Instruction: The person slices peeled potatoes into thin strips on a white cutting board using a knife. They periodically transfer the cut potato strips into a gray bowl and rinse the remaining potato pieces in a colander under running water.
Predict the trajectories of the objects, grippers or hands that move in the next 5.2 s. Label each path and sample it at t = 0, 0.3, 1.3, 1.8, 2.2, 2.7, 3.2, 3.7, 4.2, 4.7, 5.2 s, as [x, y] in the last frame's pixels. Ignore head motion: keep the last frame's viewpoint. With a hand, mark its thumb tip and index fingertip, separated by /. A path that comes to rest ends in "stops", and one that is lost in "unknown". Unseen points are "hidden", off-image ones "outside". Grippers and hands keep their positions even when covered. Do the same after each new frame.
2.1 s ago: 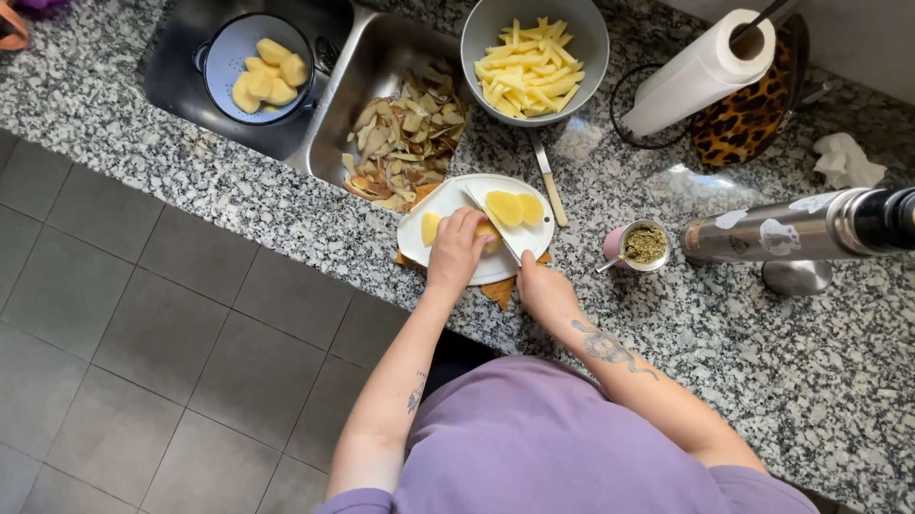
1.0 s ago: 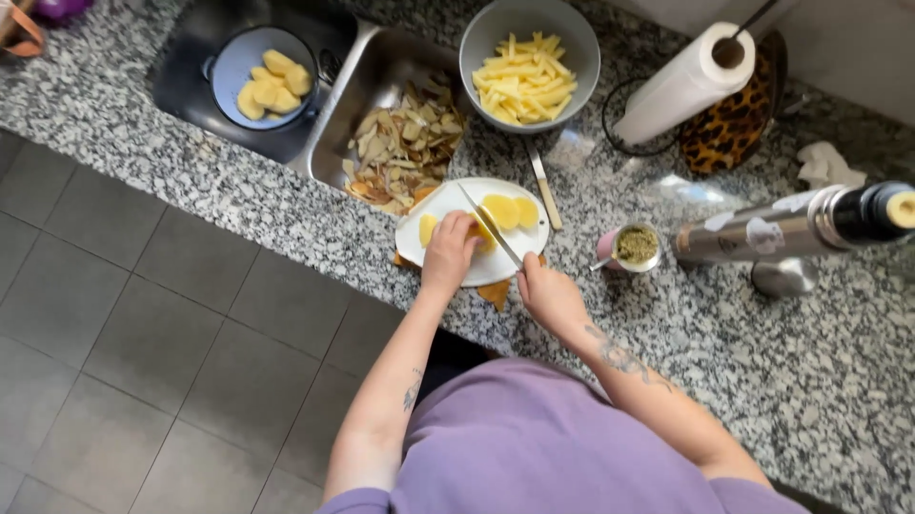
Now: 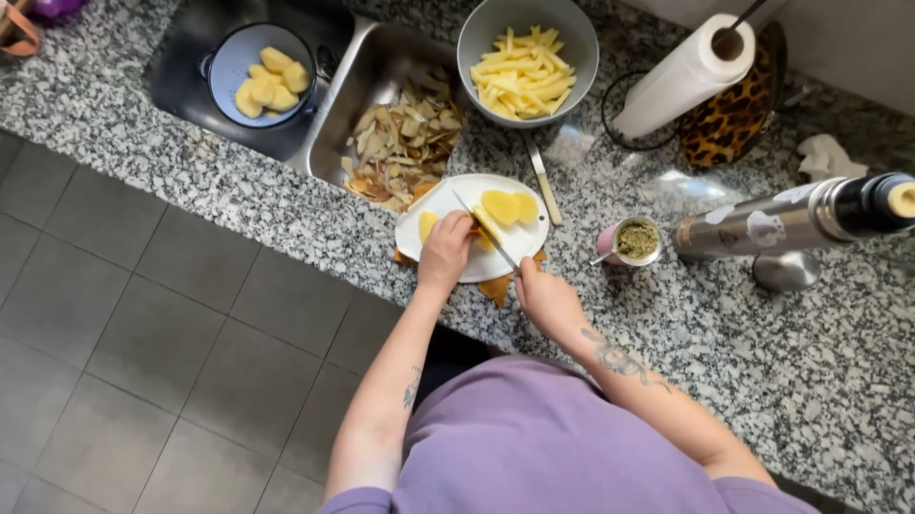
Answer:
large black-handled knife: [502, 251] [498, 253] [495, 252] [498, 257] [514, 258] [553, 291] [561, 304] [547, 332] [539, 334] [523, 327] [529, 323]
potato piece cut into strips: [482, 233] [478, 229] [484, 232] [485, 231] [490, 237] [493, 225] [484, 234] [484, 234] [484, 234] [488, 250] [482, 203]
large oval potato slice: [499, 207] [499, 207] [499, 207] [499, 207] [499, 207] [499, 207] [504, 208] [495, 189] [485, 168] stops
left hand: [478, 235]/[473, 225] [476, 232]/[472, 223] [465, 236]/[468, 224] [470, 242]/[468, 226] [491, 246]/[500, 235] [491, 244]/[493, 235] [497, 212]/[504, 193] [525, 190]/[533, 189] [503, 225]/[512, 216] [478, 257]/[502, 235] [498, 202]/[500, 187]
right hand: [517, 278]/[523, 283] [511, 277]/[518, 277] [506, 276]/[514, 280] [508, 276]/[516, 280] [524, 276]/[533, 280] [575, 330]/[581, 319] [545, 342]/[559, 340] [528, 366]/[543, 367] [521, 368]/[533, 369] [508, 357]/[516, 361] [512, 356]/[520, 361]

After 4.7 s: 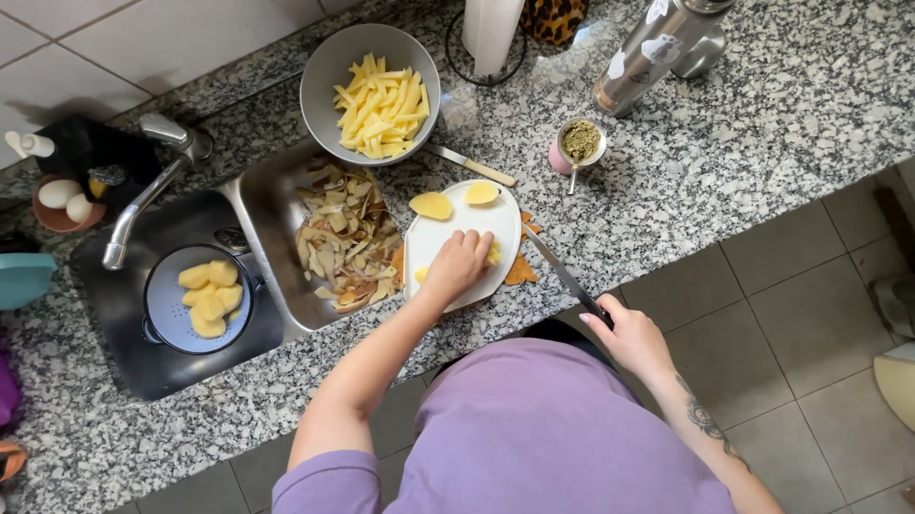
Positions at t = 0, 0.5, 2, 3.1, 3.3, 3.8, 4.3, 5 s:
large black-handled knife: [575, 287] [575, 280] [590, 268] [532, 228] [527, 228] [513, 231] [494, 232] [499, 239]
potato piece cut into strips: [489, 254] [455, 233] hidden hidden hidden hidden hidden hidden
large oval potato slice: [430, 206] [430, 206] [436, 206] [472, 228] [473, 227] [478, 233] stops
left hand: [487, 266]/[488, 235] [467, 222]/[455, 208] [431, 215]/[433, 189] [478, 246]/[471, 232] [478, 244]/[469, 231] [474, 248]/[468, 233] [476, 247]/[466, 238] [476, 252]/[465, 244]
right hand: [587, 319]/[594, 314] [589, 315]/[597, 311] [602, 299]/[609, 295] [556, 235]/[565, 232] [552, 234]/[561, 235] [534, 236]/[541, 236] [515, 235]/[522, 236] [520, 247]/[527, 243]

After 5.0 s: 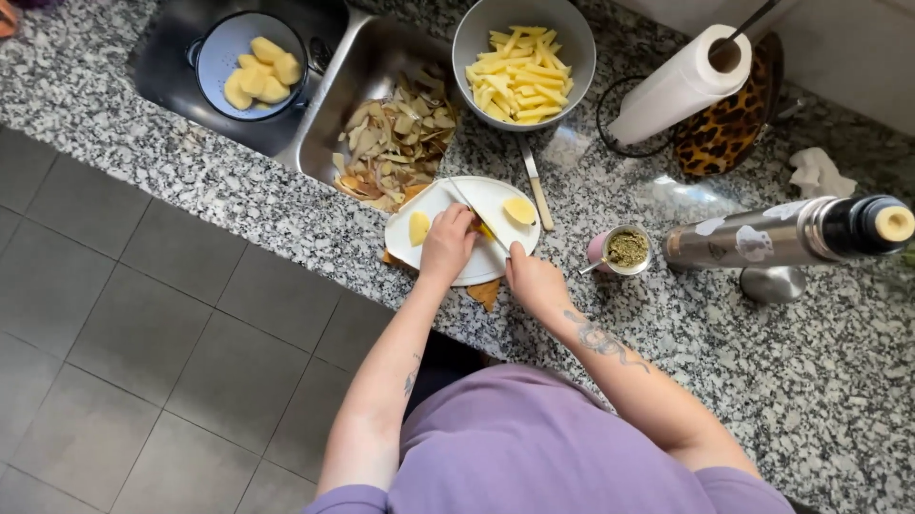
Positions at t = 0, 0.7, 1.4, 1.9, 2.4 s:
large black-handled knife: [499, 241] [489, 232] [486, 224] [500, 196] [531, 124]
large oval potato slice: [483, 227] [476, 219] [476, 212] [492, 180] [525, 76]
left hand: [473, 236]/[473, 222] [473, 235]/[471, 221] [469, 233]/[472, 225] [443, 213]/[445, 203] [542, 97]/[525, 66]
right hand: [507, 263]/[514, 266] [500, 254]/[505, 258] [493, 241]/[500, 247] [518, 251]/[522, 219] [524, 182]/[538, 148]

